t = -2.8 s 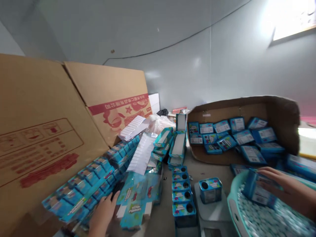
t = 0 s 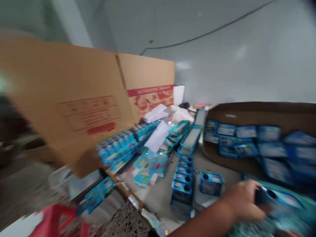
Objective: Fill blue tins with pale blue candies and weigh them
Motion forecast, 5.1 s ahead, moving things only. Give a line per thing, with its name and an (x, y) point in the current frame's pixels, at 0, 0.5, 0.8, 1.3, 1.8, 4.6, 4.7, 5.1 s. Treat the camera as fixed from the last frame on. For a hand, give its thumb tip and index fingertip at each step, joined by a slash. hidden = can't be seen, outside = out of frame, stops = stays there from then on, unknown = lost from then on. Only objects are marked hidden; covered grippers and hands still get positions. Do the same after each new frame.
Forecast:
blue candy tin: (274, 204) (264, 197) (268, 201) (270, 205) (273, 210) (263, 191) (259, 190) (198, 159)
handful of pale blue candies: hidden hidden outside (291, 181) (288, 189) hidden hidden hidden
left hand: (276, 222)/(260, 188) (267, 201)/(259, 185) (265, 202)/(260, 187) (266, 207)/(273, 196) (268, 209)/(275, 197) (261, 196)/(249, 177) (256, 193)/(248, 176) (198, 159)/(191, 152)

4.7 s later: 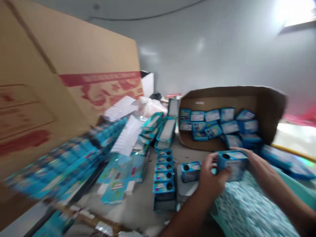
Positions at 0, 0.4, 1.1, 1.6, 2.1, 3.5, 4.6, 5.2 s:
blue candy tin: (232, 166) (181, 153) (137, 167) (192, 174) (189, 171) stops
blue candy tin: (191, 172) (191, 172) (191, 171) (259, 153) (297, 188) (253, 178) (247, 169) (257, 177)
handful of pale blue candies: hidden hidden hidden hidden hidden (259, 201) (289, 193) (281, 165)
left hand: (233, 172)/(224, 157) (180, 156)/(172, 148) (137, 169)/(125, 163) (189, 176)/(184, 166) (194, 173)/(190, 164) (249, 185)/(241, 174) (251, 178)/(242, 162) (254, 184)/(253, 170)
right hand: (250, 153)/(235, 153) (225, 161)/(220, 158) (193, 178)/(183, 162) (254, 156)/(251, 137) (303, 192)/(300, 173) (249, 207)/(241, 194) (282, 179)/(276, 176) (284, 150)/(280, 151)

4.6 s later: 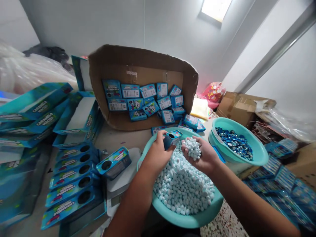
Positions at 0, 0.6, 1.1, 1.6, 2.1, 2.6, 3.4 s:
blue candy tin: (172, 139) (178, 143) (179, 147) (178, 147) (177, 148) (177, 146) (176, 145)
handful of pale blue candies: (193, 148) (190, 130) (189, 133) (187, 136) (187, 138) (185, 136) (182, 138)
left hand: (174, 146)/(169, 135) (175, 151)/(175, 139) (183, 153)/(181, 139) (183, 152)/(182, 140) (182, 154)/(182, 141) (185, 150)/(182, 139) (182, 146)/(181, 142)
right hand: (190, 139)/(188, 139) (193, 118)/(191, 120) unknown

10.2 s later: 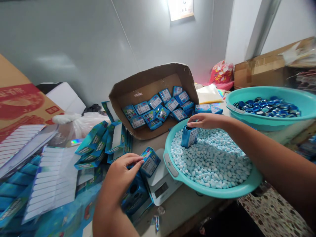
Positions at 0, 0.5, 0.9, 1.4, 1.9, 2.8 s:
left hand: (144, 160)/(145, 161) (142, 160)/(141, 159) (181, 160)/(182, 157) (198, 165)/(202, 169) (180, 156)/(183, 157) (148, 157)/(148, 157)

